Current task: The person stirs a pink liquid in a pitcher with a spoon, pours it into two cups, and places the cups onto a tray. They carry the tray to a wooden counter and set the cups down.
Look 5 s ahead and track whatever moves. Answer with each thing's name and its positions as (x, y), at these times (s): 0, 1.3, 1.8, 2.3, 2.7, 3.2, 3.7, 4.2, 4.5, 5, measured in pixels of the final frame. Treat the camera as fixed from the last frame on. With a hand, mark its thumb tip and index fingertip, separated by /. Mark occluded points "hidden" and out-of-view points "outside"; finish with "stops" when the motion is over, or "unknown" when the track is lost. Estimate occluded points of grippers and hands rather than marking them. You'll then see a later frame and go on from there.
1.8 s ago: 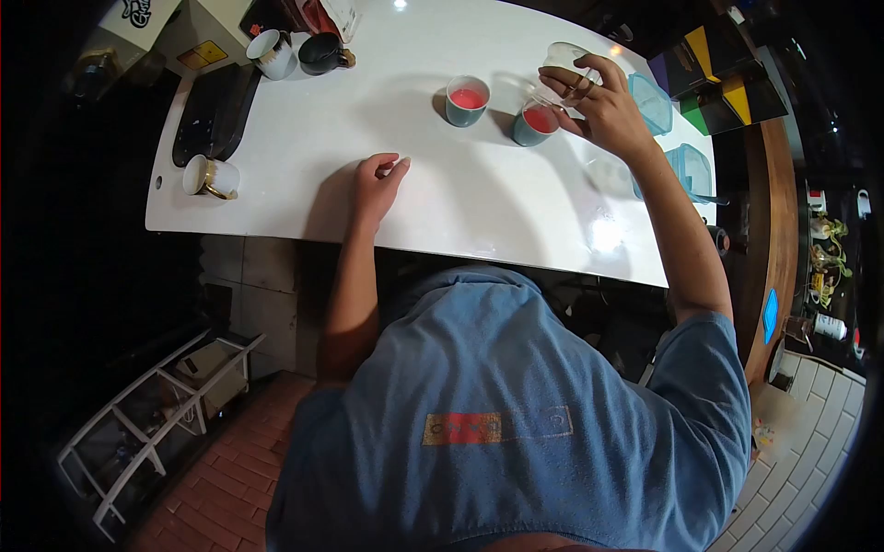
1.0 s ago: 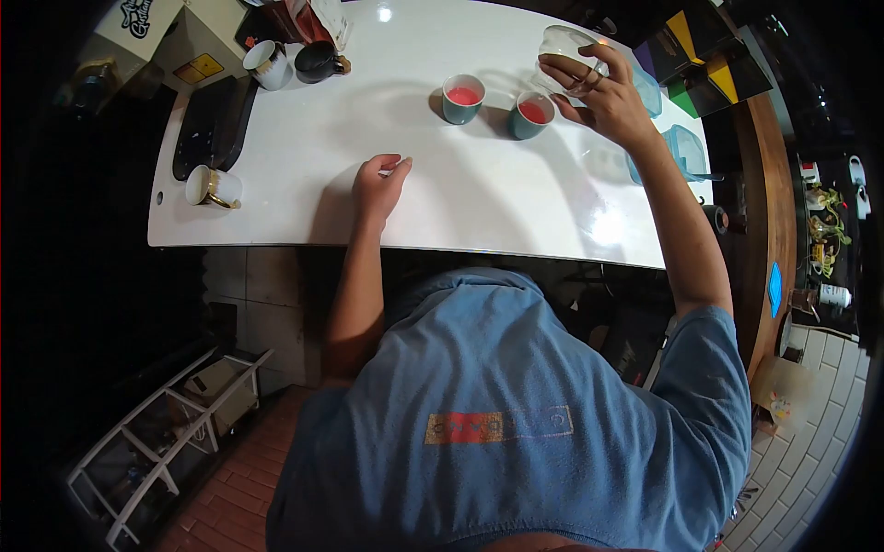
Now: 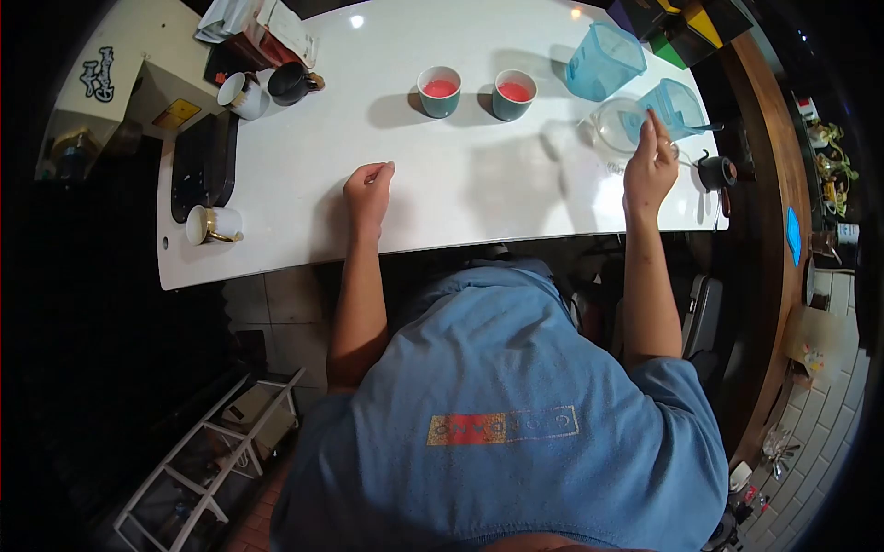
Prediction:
round dark brown tray: hidden hidden hidden (407, 506) (407, 506) (407, 506) (408, 507) (392, 516) (399, 544) (414, 475)
left hand: (391, 161)/(387, 163) (420, 165)/(406, 161) (413, 169)/(405, 165) (399, 316)/(401, 315) (448, 508)/(452, 490) outside/(484, 549) outside outside outside (394, 515)/(386, 498)
right hand: (643, 122)/(646, 111) (636, 161)/(646, 159) (571, 186)/(569, 180) (504, 219)/(492, 212) (428, 376)/(416, 374) (404, 502)/(387, 499) (385, 483)/(367, 472) (343, 492)/(335, 485) (343, 490)/(334, 485) (437, 385)/(416, 371)

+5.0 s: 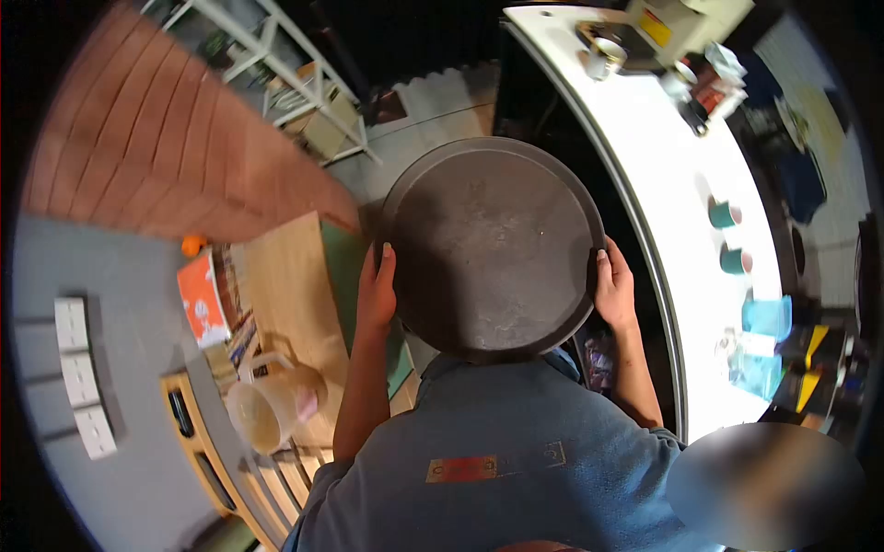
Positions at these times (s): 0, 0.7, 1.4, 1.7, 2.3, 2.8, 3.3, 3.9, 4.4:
round dark brown tray: (492, 248) (669, 200) (660, 185) (661, 184) (662, 185) (672, 195) (684, 204) stops
teal paper cup of pink drink: (725, 214) (725, 214) (725, 214) (726, 215) (727, 186) (715, 181) (733, 185) stops
teal paper cup of pink drink: (736, 261) (736, 261) (736, 261) (736, 261) (736, 261) (736, 261) (739, 264) (722, 229) (679, 207)
left hand: (383, 242)/(385, 235) (608, 153)/(591, 145) (613, 141)/(597, 124) (616, 140)/(601, 115) (608, 163)/(602, 141) (621, 173)/(609, 150) (633, 182)/(620, 158) stops
right hand: (603, 250)/(599, 231) (710, 256)/(714, 243) (698, 249)/(708, 250) (715, 207)/(741, 232) (717, 177)/(737, 193) (700, 174)/(724, 186) (734, 249)/(756, 274) (716, 223)/(737, 232) (674, 207)/(699, 202)

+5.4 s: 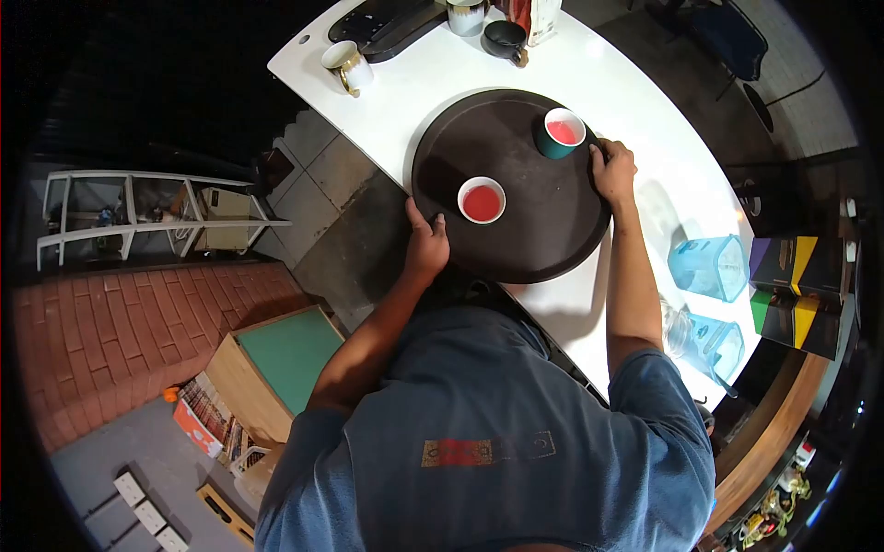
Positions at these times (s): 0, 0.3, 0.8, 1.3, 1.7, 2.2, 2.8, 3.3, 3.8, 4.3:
round dark brown tray: (511, 186) (493, 189) (314, 203) (185, 189) (194, 134) (207, 51) outside outside outside outside
teal paper cup of pink drink: (561, 134) (544, 131) (298, 128) (155, 144) (194, 86) (201, 16) outside outside outside outside
teal paper cup of pink drink: (481, 201) (456, 209) (272, 232) (170, 216) (172, 161) (185, 69) outside outside outside outside
left hand: (442, 212)/(407, 193) (410, 216)/(383, 198) (239, 238)/(230, 220) (147, 223)/(153, 214) unknown
right hand: (592, 144)/(596, 138) (589, 146)/(594, 140) (419, 121)/(423, 122) (247, 114)/(251, 110) (222, 74)/(231, 65) (247, 16)/(259, 8) outside outside outside outside

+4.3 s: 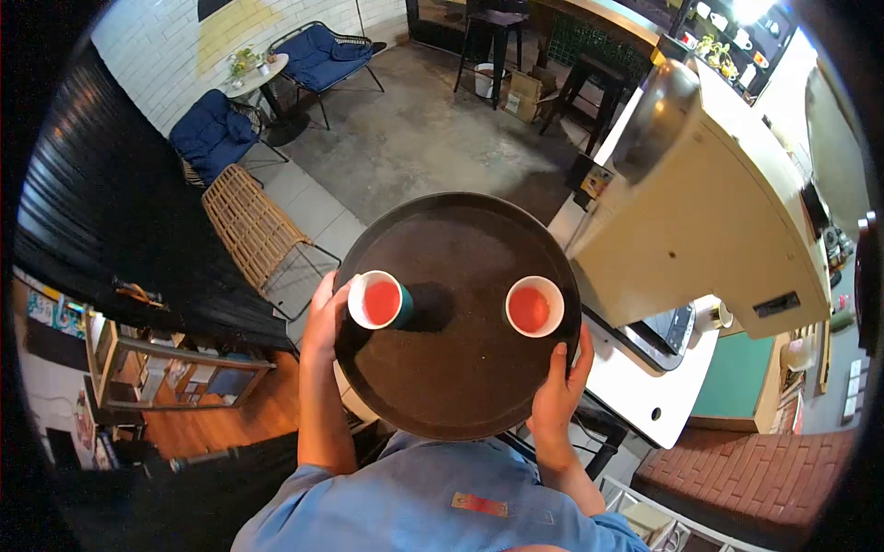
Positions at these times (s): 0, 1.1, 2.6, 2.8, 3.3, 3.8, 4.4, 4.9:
round dark brown tray: (456, 316) (384, 174) (508, 36) (527, 31) (547, 17) (547, 15) (555, 21) (563, 20)
teal paper cup of pink drink: (533, 306) (441, 151) (539, 22) (556, 17) outside (613, 10) stops
teal paper cup of pink drink: (380, 301) (336, 172) (487, 29) (505, 25) (525, 11) (522, 8) (532, 14) (542, 14)
left hand: (347, 278)/(347, 267) (311, 173)/(330, 173) (473, 21)/(482, 26) (492, 18)/(501, 22) (514, 5)/(525, 8) (515, 2)/(523, 6) (526, 9)/(532, 10) (533, 6)/(540, 11)
right hand: (563, 344)/(579, 322) (477, 174)/(487, 160) (528, 21)/(545, 19) (547, 17)/(563, 15) outside (606, 7)/(620, 12) (610, 10)/(623, 15) outside

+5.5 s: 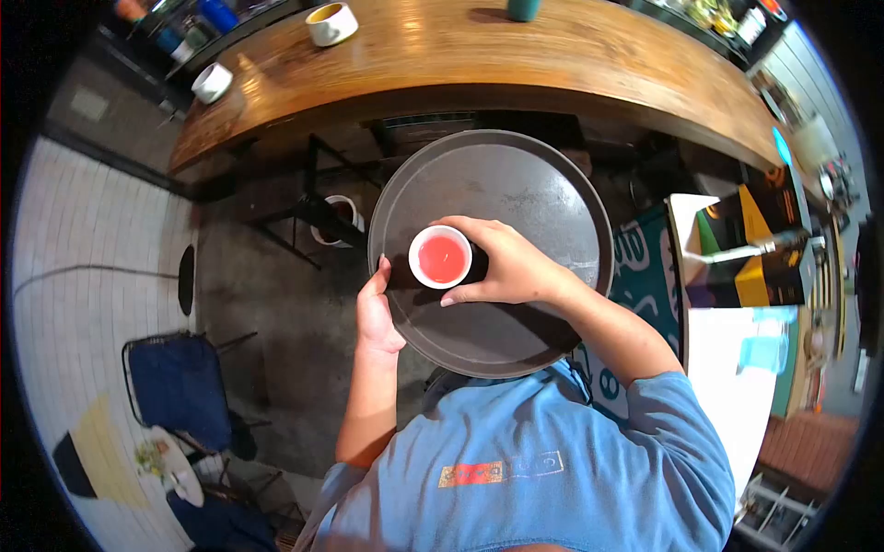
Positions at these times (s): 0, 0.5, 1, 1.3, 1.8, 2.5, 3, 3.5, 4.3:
round dark brown tray: (490, 254) (523, 233) (528, 192) (525, 198) (530, 186) (482, 198) (574, 301) outside outside
teal paper cup of pink drink: (442, 258) (629, 141) (686, 56) (681, 54) (685, 57) (686, 56) (686, 56) (686, 56) hidden
left hand: (382, 252)/(415, 240) (426, 206)/(454, 203) (461, 186)/(461, 184) (461, 199)/(455, 195) (467, 186)/(464, 182) (391, 175)/(405, 171) (507, 213)/(529, 219) (580, 530)/(582, 523) outside
right hand: (453, 299)/(437, 219) (613, 170)/(628, 122) (674, 53)/(689, 50) (671, 49)/(686, 49) (673, 51)/(693, 55) (609, 213)/(613, 209) (625, 407)/(612, 379) outside outside

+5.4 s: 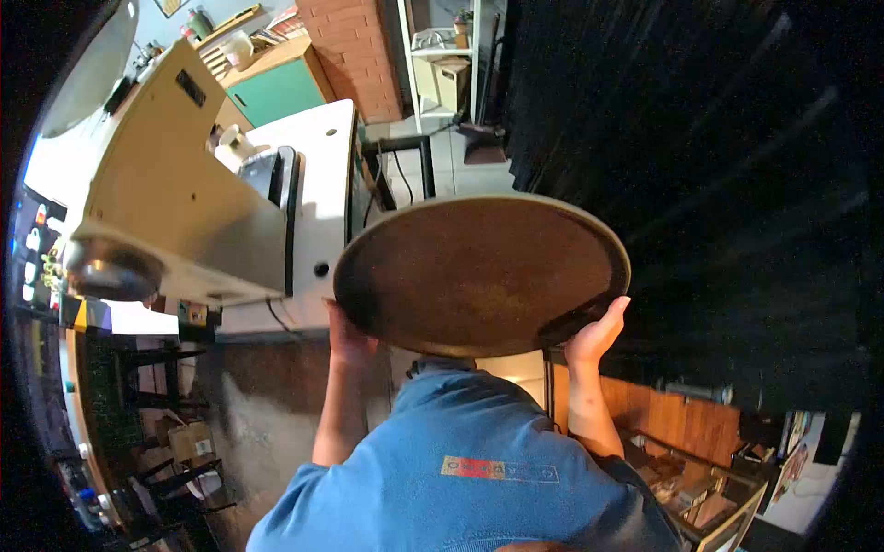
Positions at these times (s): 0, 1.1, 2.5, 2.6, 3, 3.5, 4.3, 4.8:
round dark brown tray: (481, 275) (432, 83) (435, 9) (426, 8) (356, 22) (282, 42) (266, 57) (279, 57)
left hand: (322, 299)/(358, 268) (324, 129)/(334, 122) (385, 8)/(386, 14) (378, 6)/(375, 11) (319, 33)/(314, 42) (248, 59)/(248, 66) (236, 61)/(236, 74) (251, 60)/(256, 64)
right hand: (624, 300)/(602, 277) (525, 64)/(508, 70) (498, 6)/(494, 20) (487, 5)/(485, 17) (400, 7)/(396, 10) (322, 23)/(315, 25) (300, 46)/(302, 45) (309, 53)/(316, 48)

